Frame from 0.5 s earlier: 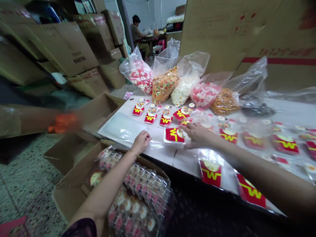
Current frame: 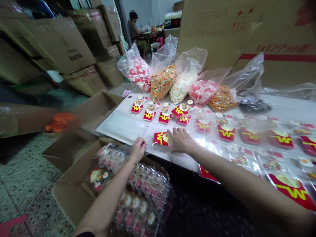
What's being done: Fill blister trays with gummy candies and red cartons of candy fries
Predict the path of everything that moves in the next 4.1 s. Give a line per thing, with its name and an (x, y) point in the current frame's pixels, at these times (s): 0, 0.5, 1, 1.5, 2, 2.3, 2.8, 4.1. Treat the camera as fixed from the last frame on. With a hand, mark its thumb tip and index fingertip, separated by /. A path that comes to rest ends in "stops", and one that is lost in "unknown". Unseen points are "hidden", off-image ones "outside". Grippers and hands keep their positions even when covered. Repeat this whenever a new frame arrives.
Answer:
clear blister tray with red fries carton and gummies: (166, 140) (165, 146) (167, 148) (166, 151) (163, 150) (158, 151) (159, 150) (107, 160)
clear plastic sleeve: (128, 145) (133, 149) (133, 151) (136, 152) (145, 153) (150, 152) (158, 151) (108, 160)
left hand: (146, 144)/(146, 146) (147, 139)/(147, 140) (148, 140)/(147, 140) (149, 138)/(150, 140) (152, 150)/(156, 146) (159, 149)/(160, 151) (161, 144)/(164, 147) (107, 173)/(104, 151)
right hand: (171, 147)/(168, 130) (171, 155)/(166, 136) (173, 158)/(166, 139) (172, 160)/(165, 141) (171, 160)/(162, 139) (167, 159)/(161, 140) (174, 143)/(173, 146) (209, 148)/(205, 146)

